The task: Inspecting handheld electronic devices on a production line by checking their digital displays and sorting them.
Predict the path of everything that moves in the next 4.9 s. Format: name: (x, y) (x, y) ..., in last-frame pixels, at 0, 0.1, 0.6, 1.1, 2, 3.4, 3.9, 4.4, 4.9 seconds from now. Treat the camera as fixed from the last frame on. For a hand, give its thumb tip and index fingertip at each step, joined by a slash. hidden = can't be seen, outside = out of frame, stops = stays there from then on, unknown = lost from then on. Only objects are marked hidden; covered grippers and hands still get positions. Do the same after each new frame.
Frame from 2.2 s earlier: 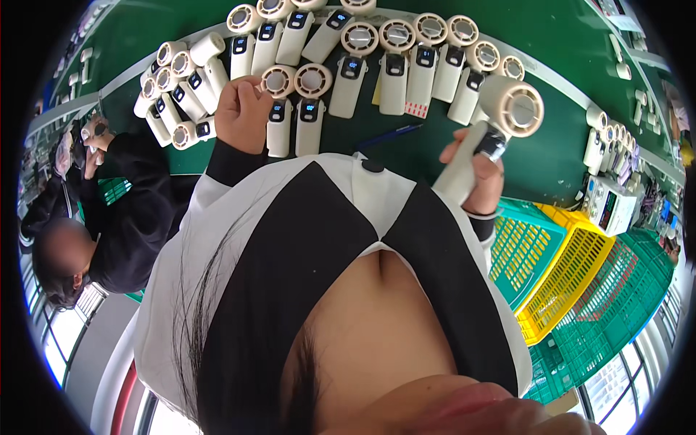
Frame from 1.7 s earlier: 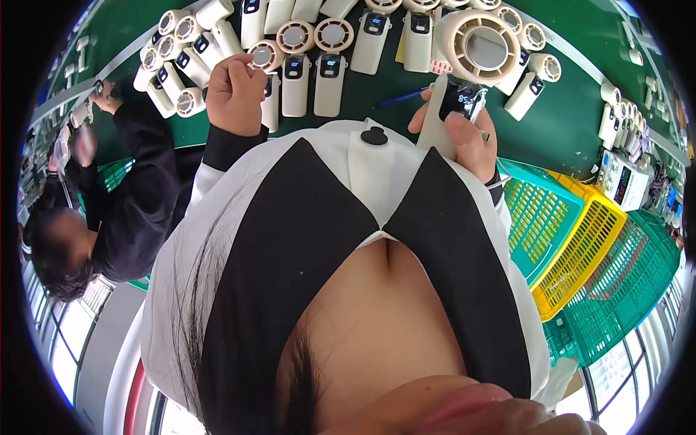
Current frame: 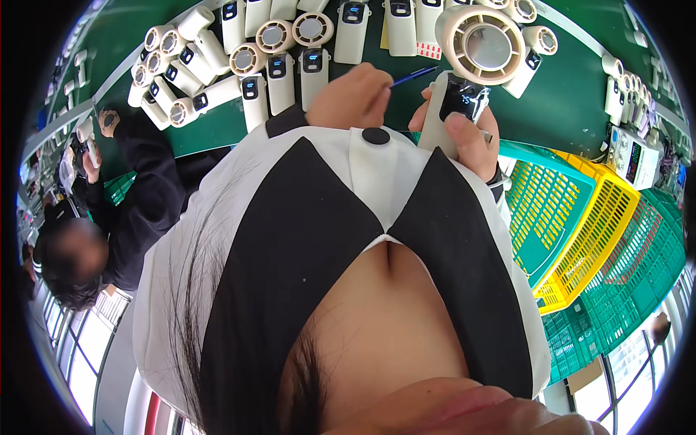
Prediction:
cream handheld fan: (465, 87) (465, 89) (470, 94) (452, 89) (440, 68) stops
cream handheld fan: (313, 58) (313, 58) (313, 58) (313, 58) (319, 52) hidden hidden outside outside
blue pen: (411, 76) (411, 78) (405, 88) (379, 100) stops
white charging cable: hidden hidden hidden (503, 104) hidden (370, 109) (364, 99) (292, 105) (328, 71)
left hand: (381, 94)/(385, 87) (384, 95)/(388, 84) (372, 93)/(383, 83) (373, 96)/(379, 87) (331, 81)/(304, 73) unknown
right hand: (451, 120)/(429, 89) (456, 124)/(432, 86) (462, 126)/(440, 92) (459, 99)/(460, 93) unknown

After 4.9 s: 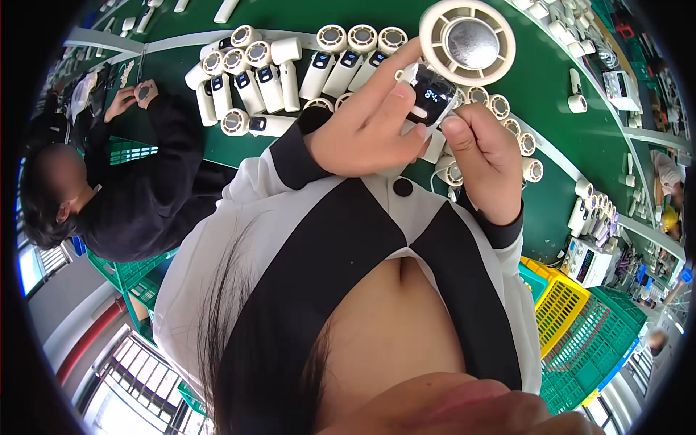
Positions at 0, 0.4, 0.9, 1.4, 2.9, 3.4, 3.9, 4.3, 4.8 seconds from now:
cream handheld fan: (433, 92) (439, 91) (89, 197) (514, 41) (544, 61) stops
cream handheld fan: (346, 103) (346, 103) (346, 103) hidden (381, 130) (489, 124) (130, 1) (60, 189) (497, 7)
white charging cable: (434, 179) (441, 183) (462, 174) (536, 251) (416, 186) (440, 194) (472, 198) (470, 194) (463, 180)
left hand: (405, 120)/(426, 59) (431, 122)/(435, 52) (150, 303)/(96, 222) (495, 50)/(497, 50) (375, 158)/(361, 144) (442, 159)/(453, 112) (125, 75)/outside unknown
right hand: (447, 124)/(446, 138) (452, 128)/(448, 132) (476, 122)/(471, 124) (593, 322)/(599, 320) (459, 125)/(439, 125) (529, 93)/(499, 69) (507, 106)/(508, 76) (505, 122)/(494, 122) (479, 97)/(469, 107)

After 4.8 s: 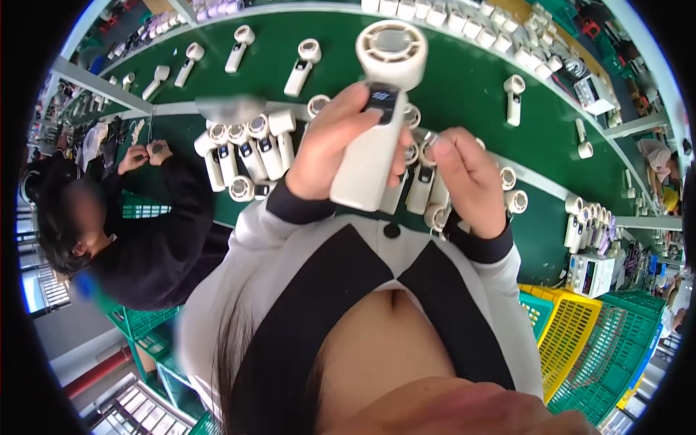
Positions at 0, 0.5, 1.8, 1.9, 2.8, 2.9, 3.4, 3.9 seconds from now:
cream handheld fan: (378, 109) (416, 148) (530, 99) (531, 99) (479, 114) stops
cream handheld fan: hidden hidden hidden hidden (309, 192) (309, 193) (368, 190) (409, 175)
white charging cable: (434, 221) (432, 223) (518, 249) (522, 269) (493, 251) (475, 253) (404, 240) (472, 175)
left hand: (366, 111)/(393, 89) (415, 169)/(434, 107) (494, 89)/(487, 76) (520, 94)/(517, 85) (308, 210)/(294, 209) (312, 211)/(300, 206) (368, 211)/(342, 183) (402, 198)/(375, 169)
right hand: (436, 148)/(431, 158) (430, 170)/(427, 189) (593, 285)/(590, 286) (594, 322)/(588, 323) (592, 268)/(587, 264) (574, 267)/(572, 264) (421, 158)/(404, 127) (457, 162)/(454, 128)

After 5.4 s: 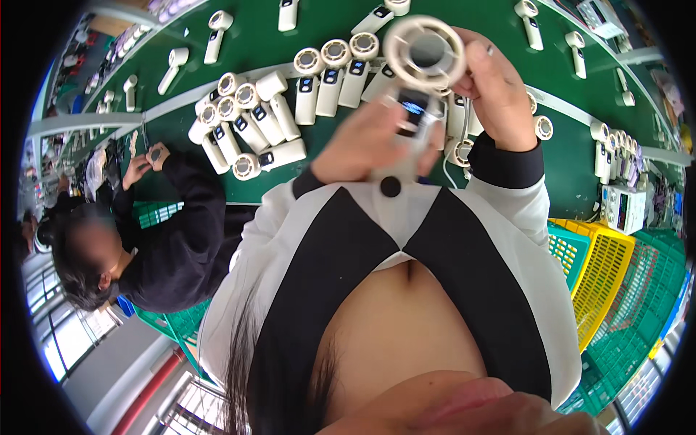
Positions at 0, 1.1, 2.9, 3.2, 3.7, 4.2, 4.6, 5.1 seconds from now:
cream handheld fan: (413, 100) (408, 51) outside (520, 2) (528, 25) stops
cream handheld fan: (378, 15) (378, 15) (378, 15) (378, 15) (480, 12) outside outside (452, 91)
cream handheld fan: (288, 13) (288, 13) (288, 13) (288, 13) (288, 13) (288, 13) outside (392, 61)
white charging cable: (447, 169) (454, 149) (517, 150) (559, 209) (565, 202) (567, 202) (547, 184) (464, 182)
left hand: (416, 131)/(437, 102) (394, 68)/(413, 58) (466, 13)/(475, 7) (518, 41)/(511, 37) (444, 52)/(440, 44) (400, 15)/outside (395, 10)/(362, 0) (409, 123)/(407, 94)
right hand: (472, 49)/(438, 43) (440, 89)/(439, 102) (637, 149)/(628, 153) (642, 289)/(633, 288) (646, 277)/(635, 274) (647, 269)/(633, 266) (628, 223)/(617, 229) (433, 97)/(427, 86)

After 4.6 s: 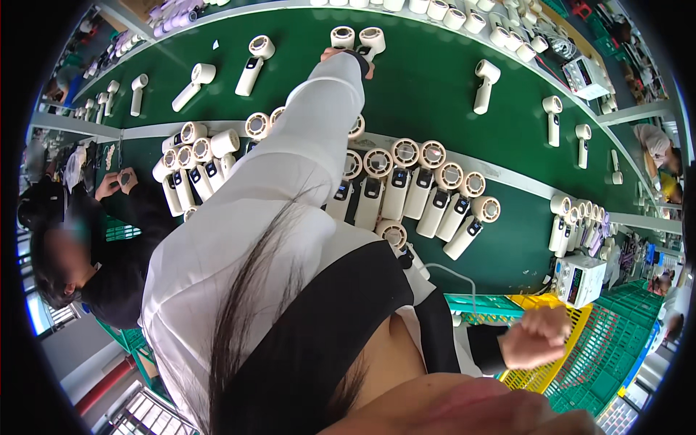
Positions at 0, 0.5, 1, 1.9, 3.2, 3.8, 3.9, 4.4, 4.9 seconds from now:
cream handheld fan: (368, 49) (251, 294) (191, 311) (146, 332) (185, 319) (203, 296) (206, 292) (228, 281) (230, 280)
cream handheld fan: (341, 46) (191, 305) (144, 298) (136, 322) (158, 316) (171, 294) (169, 296) (182, 289) (184, 287)
white charging cable: (468, 281) (363, 285) (307, 253) (290, 283) (303, 284) (303, 274) (303, 272) (310, 272) (302, 280)
left hand: (358, 71)/(329, 57) (315, 225)/(315, 197) (196, 250)/(192, 221) (231, 278)/(216, 230) (248, 280)/(237, 236) (251, 277)/(244, 233) (249, 279)/(240, 234) (252, 277)/(241, 229) (247, 275)/(234, 228)
right hand: (555, 325)/(542, 329) (334, 207)/(338, 188) (284, 264)/(274, 235) (259, 284)/(256, 222) (272, 284)/(271, 222) unknown

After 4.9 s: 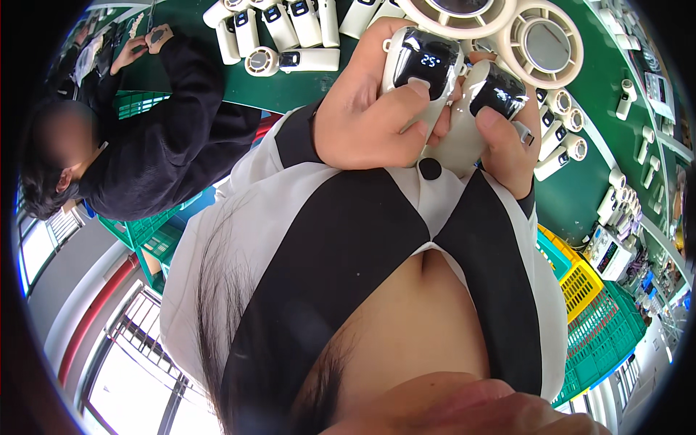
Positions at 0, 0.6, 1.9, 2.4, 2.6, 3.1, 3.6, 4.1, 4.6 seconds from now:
cream handheld fan: hidden hidden (507, 149) (505, 152) (538, 168) (573, 199) (561, 205) (555, 255) (514, 283)
cream handheld fan: (505, 89) (495, 87) (416, 75) (416, 75) (416, 75) (416, 75) (416, 75) (416, 75) hidden
cream handheld fan: (428, 60) (415, 62) (376, 81) (396, 81) (396, 81) (396, 81) (396, 81) (396, 81) hidden
white charging cable: (524, 135) (517, 130) (469, 149) (508, 162) (533, 184) (563, 216) (553, 242) (540, 280) (511, 262)
left hand: (418, 109)/(442, 35) (409, 111)/(431, 31) (370, 83)/(362, 73) (426, 101)/(437, 97) (442, 111)/(456, 109) (455, 123)/(471, 121) (514, 233)/(532, 219) (523, 255)/(541, 249) (499, 250)/(506, 249)
right hand: (483, 118)/(477, 55) (476, 117)/(472, 54) (502, 120)/(500, 106) (499, 162)/(515, 159) (516, 165)/(533, 168) (561, 186)/(574, 190) (552, 218)/(569, 209) (546, 262)/(560, 253) (514, 296)/(521, 281)

